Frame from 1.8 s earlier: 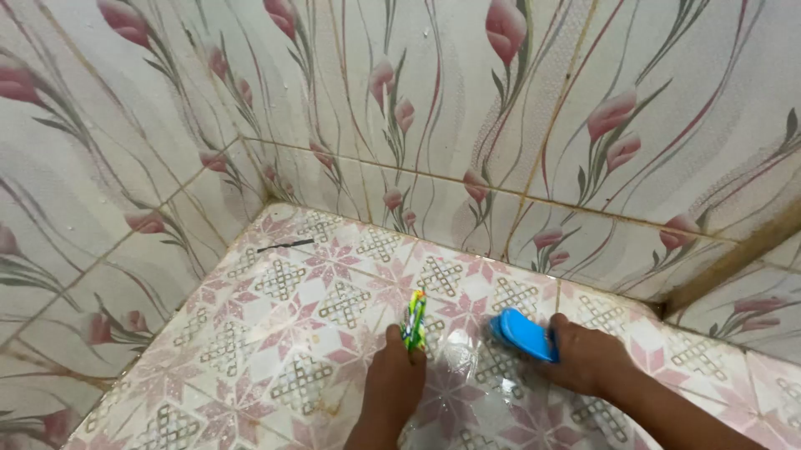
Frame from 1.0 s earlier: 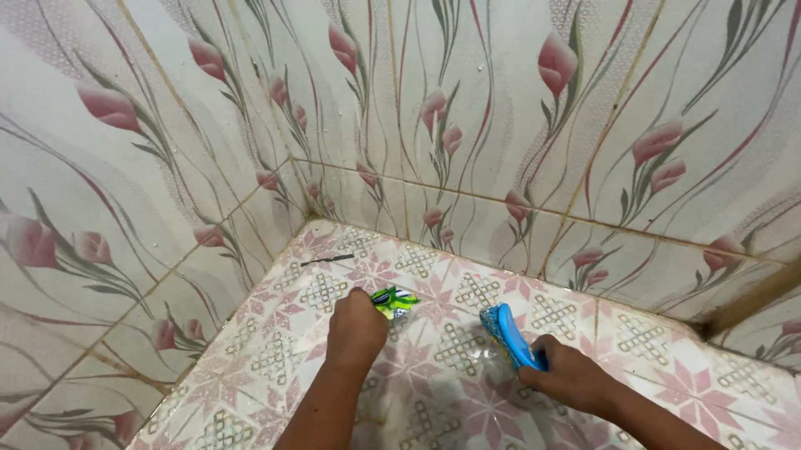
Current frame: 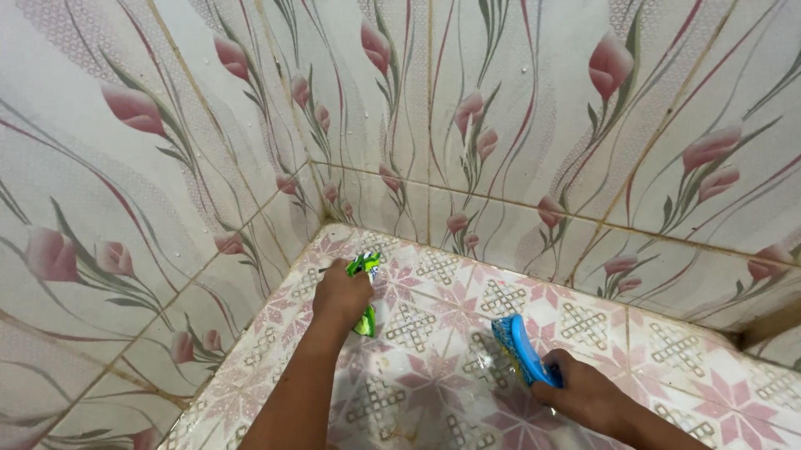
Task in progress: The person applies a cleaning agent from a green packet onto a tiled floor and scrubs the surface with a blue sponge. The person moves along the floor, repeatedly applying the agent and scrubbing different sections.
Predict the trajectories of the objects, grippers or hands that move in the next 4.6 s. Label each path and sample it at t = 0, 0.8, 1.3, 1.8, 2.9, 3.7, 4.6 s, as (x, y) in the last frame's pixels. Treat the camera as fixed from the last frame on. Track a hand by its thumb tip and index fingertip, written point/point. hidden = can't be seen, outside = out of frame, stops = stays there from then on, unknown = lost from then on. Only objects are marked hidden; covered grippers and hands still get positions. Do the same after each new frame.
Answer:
green detergent packet: (364, 269) (348, 266) (334, 273) (319, 313) (316, 306) (294, 288) (296, 286)
blue scrub brush: (523, 351) (455, 301) (440, 277) (413, 264) (377, 241) (356, 293) (337, 275)
left hand: (361, 283)/(356, 273) (349, 277)/(345, 270) (336, 281)/(329, 269) (321, 321)/(279, 294) (342, 322)/(306, 291) (319, 319)/(298, 279) (315, 326)/(293, 292)
right hand: (540, 391)/(545, 377) (460, 325)/(468, 324) (440, 294)/(450, 269) (418, 285)/(425, 254) (380, 252)/(378, 240) (372, 314)/(361, 289) (352, 286)/(339, 270)

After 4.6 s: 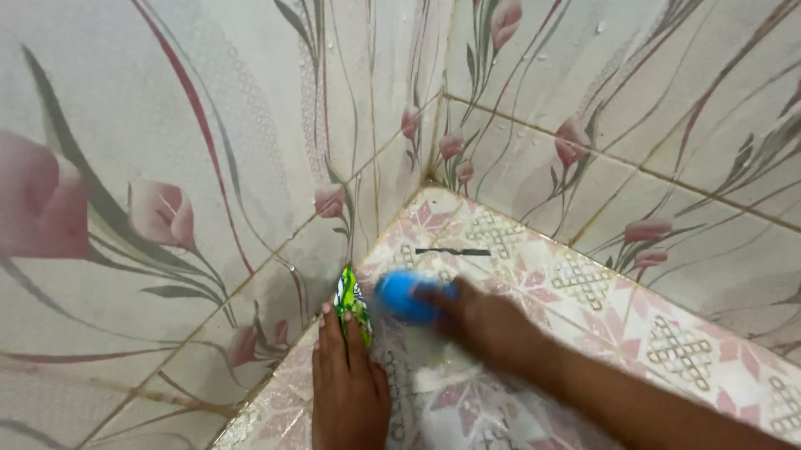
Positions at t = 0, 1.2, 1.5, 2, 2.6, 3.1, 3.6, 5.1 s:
green detergent packet: (353, 304) (352, 316) (363, 306) (378, 293) (377, 292) (373, 305) (384, 291) (341, 334)
blue scrub brush: (413, 297) (415, 230) (622, 277) (496, 226) (479, 219) (446, 222) (551, 254) (613, 308)
left hand: (373, 365)/(349, 316) (377, 384)/(352, 333) (378, 373)/(364, 322) (388, 358)/(377, 308) (391, 350)/(374, 306) (385, 366)/(371, 318) (399, 353)/(383, 308) (416, 332)/(403, 283)
right hand: (434, 321)/(415, 290) (430, 258)/(421, 223) (639, 322)/(629, 274) (507, 263)/(502, 226) (481, 250)/(481, 222) (453, 249)/(448, 223) (556, 290)/(552, 250) (618, 342)/(616, 302)

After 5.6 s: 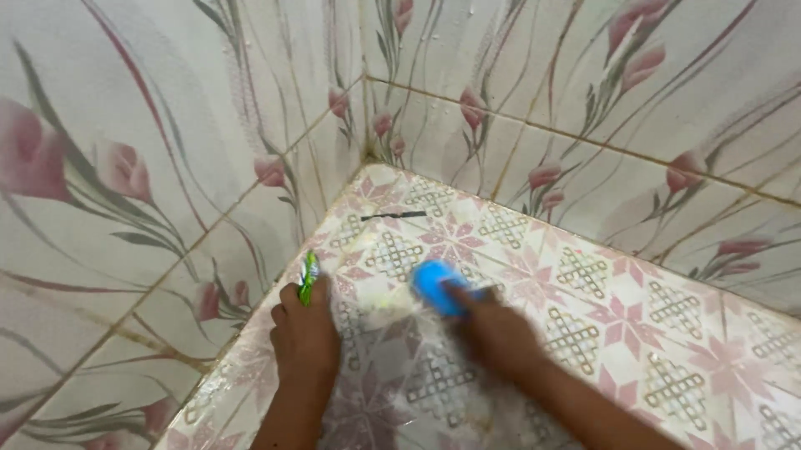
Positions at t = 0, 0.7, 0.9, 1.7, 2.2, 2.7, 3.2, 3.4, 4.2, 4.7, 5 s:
green detergent packet: (308, 279) (320, 269) (306, 280) (319, 282) (325, 274) (328, 281) (324, 276) (332, 273) (381, 269) (377, 281) (357, 289)
blue scrub brush: (443, 289) (472, 288) (528, 278) (366, 377) (480, 304) (571, 276) (574, 261) (480, 312) (487, 376) (443, 432) (580, 272)
left hand: (323, 318)/(323, 283) (330, 307)/(302, 275) (320, 318)/(289, 278) (339, 303)/(316, 291) (346, 295)/(323, 281) (347, 303)/(328, 289) (346, 297)/(325, 283) (354, 293)/(333, 278) (404, 291)/(386, 275) (399, 302)/(377, 294) (380, 310)/(359, 300)
right hand: (454, 325)/(449, 284) (494, 322)/(480, 288) (522, 315)/(530, 272) (383, 408)/(365, 373) (482, 350)/(482, 313) (570, 308)/(572, 269) (577, 288)/(580, 255) (497, 350)/(484, 312) (529, 422)/(499, 379) outside/(444, 429) (579, 310)/(582, 264)

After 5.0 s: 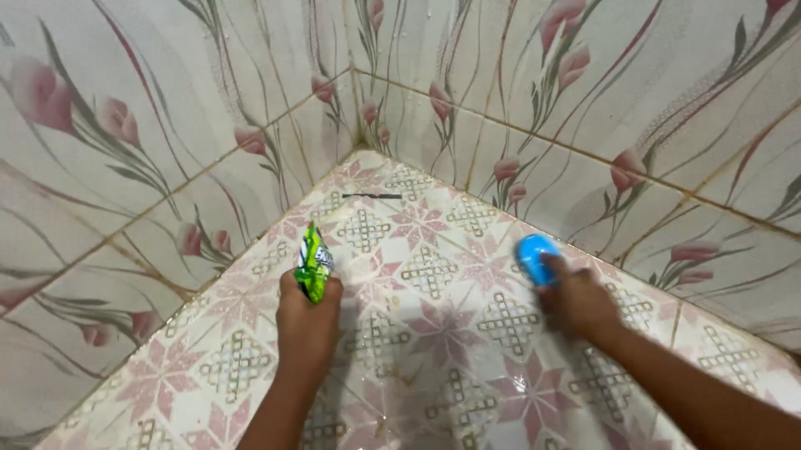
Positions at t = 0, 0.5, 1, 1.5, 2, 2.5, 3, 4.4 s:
green detergent packet: (313, 264) (327, 264) (306, 293) (339, 302) (342, 290) (380, 304) (413, 280) (411, 297)
blue scrub brush: (541, 261) (540, 237) (479, 292) (427, 352) (399, 371) (507, 331) (595, 300) (479, 243)
left hand: (332, 284)/(316, 275) (347, 282)/(335, 278) (326, 310)/(312, 303) (357, 325)/(343, 311) (361, 314)/(344, 300) (400, 330)/(383, 312) (425, 299)/(414, 292) (420, 309)/(413, 308)
right hand: (536, 298)/(544, 253) (540, 260)/(546, 231) (492, 322)/(479, 287) (428, 386)/(422, 350) (411, 415)/(402, 365) (519, 337)/(519, 375) (595, 334)/(591, 297) (488, 272)/(477, 234)

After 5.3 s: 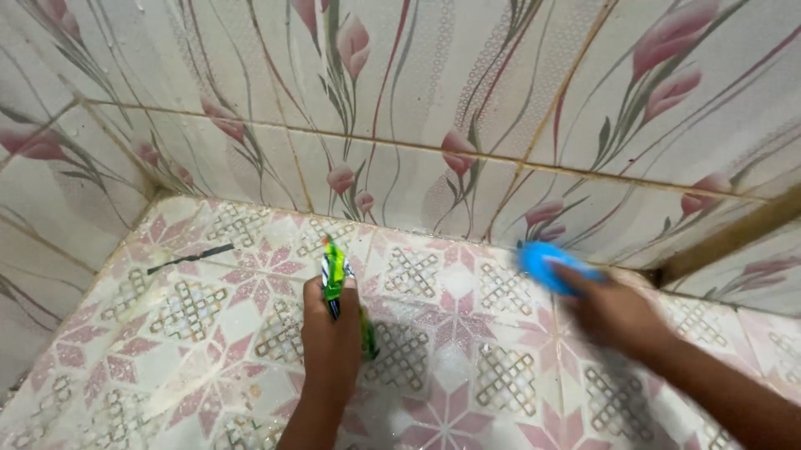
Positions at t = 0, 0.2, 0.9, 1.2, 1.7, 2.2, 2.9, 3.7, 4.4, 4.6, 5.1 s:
green detergent packet: (334, 276) (346, 269) (364, 268) (363, 262) (368, 267) (349, 285) (334, 294) (334, 287) (374, 285) (390, 260) (329, 354)
blue scrub brush: (556, 269) (609, 279) (549, 318) (534, 327) (415, 324) (534, 300) (507, 290) (604, 303) (582, 321) (582, 311) (577, 353)
left hand: (349, 286)/(345, 283) (362, 286)/(351, 278) (383, 289)/(362, 269) (383, 287)/(360, 262) (383, 291)/(362, 262) (366, 303)/(346, 279) (353, 308)/(335, 284) (348, 309)/(325, 285) (397, 316)/(366, 292) (412, 296)/(381, 266) (357, 397)/(324, 364)
right hand: (568, 304)/(552, 268) (608, 318)/(607, 284) (551, 350)/(544, 298) (540, 377)/(529, 335) (414, 364)/(416, 318) (542, 343)/(539, 326) (508, 307)/(497, 336) (591, 342)/(610, 304) (567, 351)/(589, 315) (574, 346)/(594, 309) (569, 389)/(580, 337)

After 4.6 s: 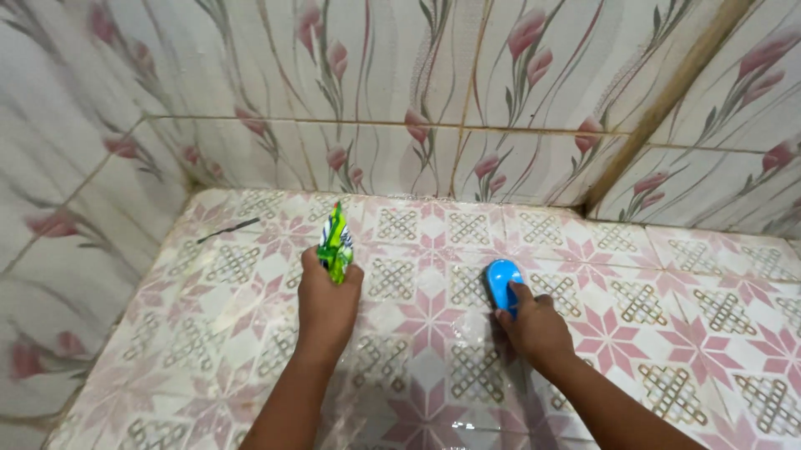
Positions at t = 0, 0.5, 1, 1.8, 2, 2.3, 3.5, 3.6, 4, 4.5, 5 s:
green detergent packet: (335, 245) (287, 312) (257, 321) (309, 292) (297, 277) (315, 275) (340, 280) (331, 284) (336, 289) (364, 282) (344, 273)
blue scrub brush: (506, 286) (500, 317) (596, 318) (540, 294) (370, 304) (615, 292) (499, 332) (603, 341) (389, 379) (588, 362) (638, 354)
left hand: (352, 270)/(330, 252) (309, 342)/(285, 323) (277, 344)/(250, 317) (323, 315)/(307, 290) (318, 297)/(299, 277) (327, 300)/(309, 273) (353, 306)/(331, 277) (343, 312)/(327, 286) (350, 316)/(330, 290) (374, 310)/(353, 283) (355, 299)/(339, 280)
right hand: (501, 315)/(516, 284) (495, 346)/(503, 305) (587, 344)/(602, 314) (533, 329)/(534, 308) (384, 337)/(382, 297) (602, 320)/(616, 287) (505, 375)/(501, 353) (596, 379)/(602, 340) (389, 425)/(385, 375) (583, 418)/(589, 376) (625, 386)/(637, 350)

